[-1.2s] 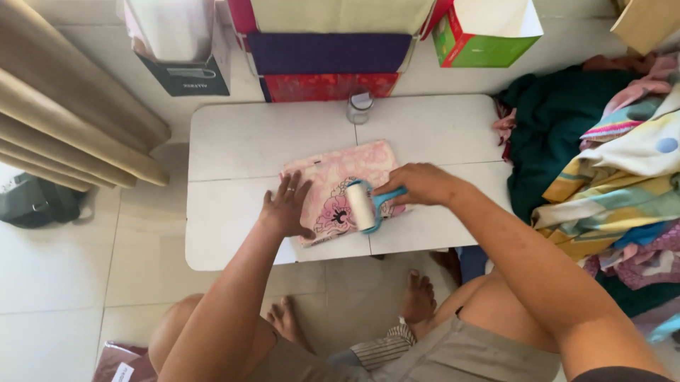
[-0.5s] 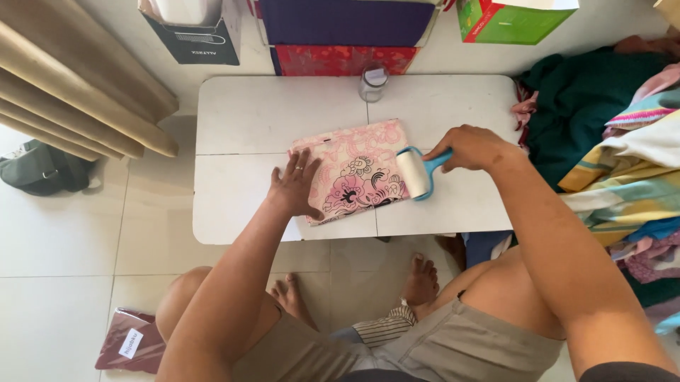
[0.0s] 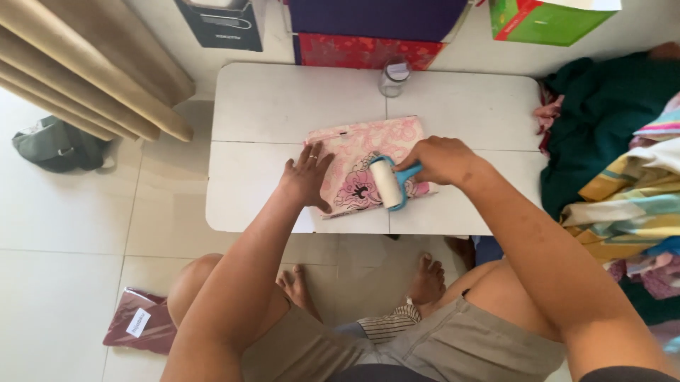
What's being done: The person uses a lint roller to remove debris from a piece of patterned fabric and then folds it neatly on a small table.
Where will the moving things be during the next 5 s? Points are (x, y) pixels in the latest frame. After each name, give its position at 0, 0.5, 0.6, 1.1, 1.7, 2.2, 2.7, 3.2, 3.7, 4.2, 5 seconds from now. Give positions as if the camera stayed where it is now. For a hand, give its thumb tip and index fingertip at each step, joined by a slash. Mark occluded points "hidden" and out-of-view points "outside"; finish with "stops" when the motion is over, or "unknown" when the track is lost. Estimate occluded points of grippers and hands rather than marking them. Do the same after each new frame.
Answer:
blue-handled lint roller: (392, 181) (371, 191) (358, 194) (358, 197) (395, 154) (435, 143) (432, 140) (331, 160) (328, 160) (363, 154) (373, 173)
left hand: (328, 212)/(330, 155) (321, 214)/(327, 162) (310, 199)/(324, 163) (323, 201)/(320, 160) (324, 196)/(321, 161) (322, 198)/(318, 149) (322, 199)/(315, 147) (313, 188)/(306, 143) (298, 177)/(293, 144) (319, 173)/(314, 146) (327, 201)/(327, 154)
right hand: (416, 179)/(399, 171) (393, 187)/(376, 182) (379, 193)/(363, 187) (386, 199)/(369, 187) (420, 160)/(408, 145) (460, 145)/(447, 133) (459, 139)/(444, 129) (352, 159)/(347, 157) (350, 154)/(336, 152) (388, 151)/(379, 147) (399, 173)/(382, 167)

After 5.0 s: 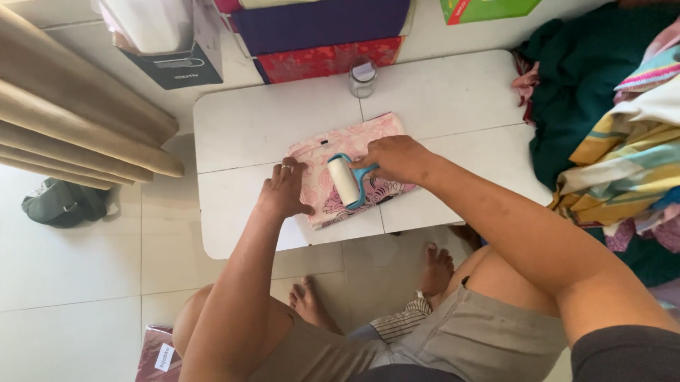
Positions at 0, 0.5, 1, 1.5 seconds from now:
blue-handled lint roller: (348, 179) (404, 157) (417, 169) (318, 213)
left hand: (311, 213)/(303, 167) (310, 219)/(303, 168) (310, 217)/(302, 168) (294, 177)/(302, 165)
right hand: (373, 176)/(357, 172) (429, 157)/(415, 147) (448, 166)/(427, 159) (344, 209)/(325, 206)

